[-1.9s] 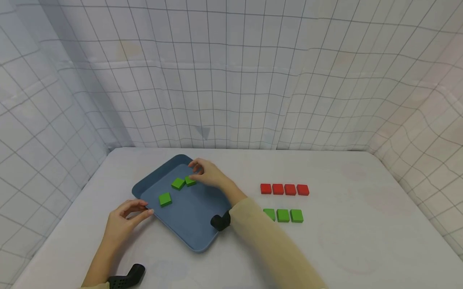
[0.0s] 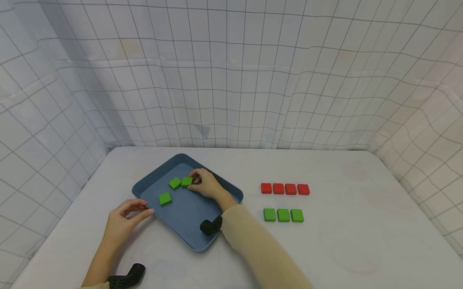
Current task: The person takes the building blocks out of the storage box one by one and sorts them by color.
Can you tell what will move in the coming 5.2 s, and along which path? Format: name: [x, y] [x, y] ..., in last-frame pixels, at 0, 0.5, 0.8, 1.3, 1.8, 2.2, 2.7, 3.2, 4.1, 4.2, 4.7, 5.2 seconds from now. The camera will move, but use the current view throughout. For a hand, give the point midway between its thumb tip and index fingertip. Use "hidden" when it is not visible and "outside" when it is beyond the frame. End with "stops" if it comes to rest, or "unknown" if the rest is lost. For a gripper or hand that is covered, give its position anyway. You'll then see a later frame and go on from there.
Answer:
green square block: [187, 182] [185, 172] [187, 169] [203, 170] [233, 173] [260, 179] [286, 194] [306, 206] [311, 215] stops
right hand: [181, 181] [180, 174] [182, 171] [198, 171] [229, 174] [254, 182] [280, 195] [299, 208] [305, 217] [305, 217] [305, 217] [291, 204]

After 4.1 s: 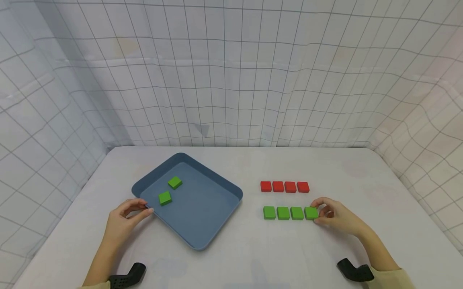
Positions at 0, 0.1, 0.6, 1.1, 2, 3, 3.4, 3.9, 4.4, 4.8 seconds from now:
right hand: [305, 214] [305, 214] [305, 215] [291, 202] [222, 181] [173, 172] [168, 177] [169, 180] [168, 182] [169, 184]

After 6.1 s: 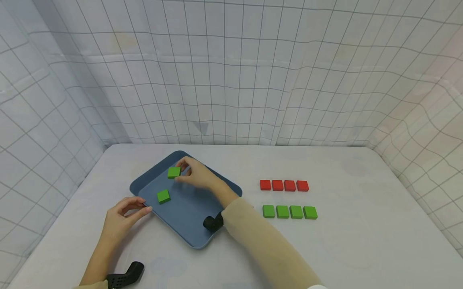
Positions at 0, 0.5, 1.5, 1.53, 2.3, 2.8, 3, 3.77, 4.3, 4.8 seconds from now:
green square block: [174, 173] [188, 169] [244, 180] [246, 181] [288, 194] [312, 199] [318, 202] [326, 212] stops
right hand: [169, 173] [184, 171] [239, 183] [241, 184] [282, 197] [305, 201] [312, 204] [320, 213] stops

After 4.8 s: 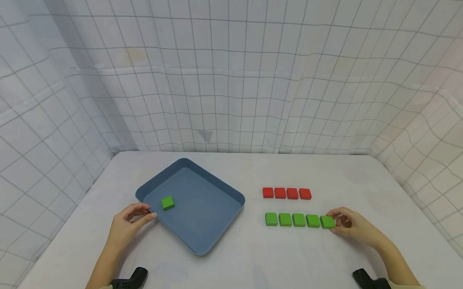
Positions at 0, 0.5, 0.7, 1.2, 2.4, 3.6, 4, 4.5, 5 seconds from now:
right hand: [322, 223] [316, 205] [298, 199] [252, 191] [179, 186] [164, 197] stops

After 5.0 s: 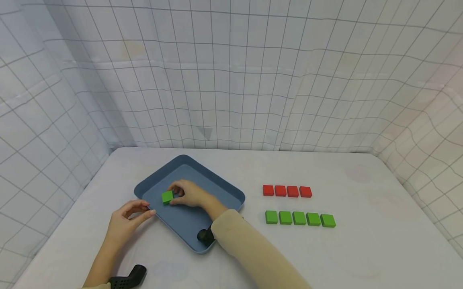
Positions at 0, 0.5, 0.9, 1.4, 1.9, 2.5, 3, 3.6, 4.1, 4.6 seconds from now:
green square block: [167, 197] [170, 188] [171, 182] [189, 178] [214, 182] [245, 192] [269, 203] [302, 209] [330, 213] [343, 217]
right hand: [162, 196] [164, 188] [166, 182] [184, 179] [209, 183] [240, 194] [264, 204] [296, 210] [323, 215] [337, 219]

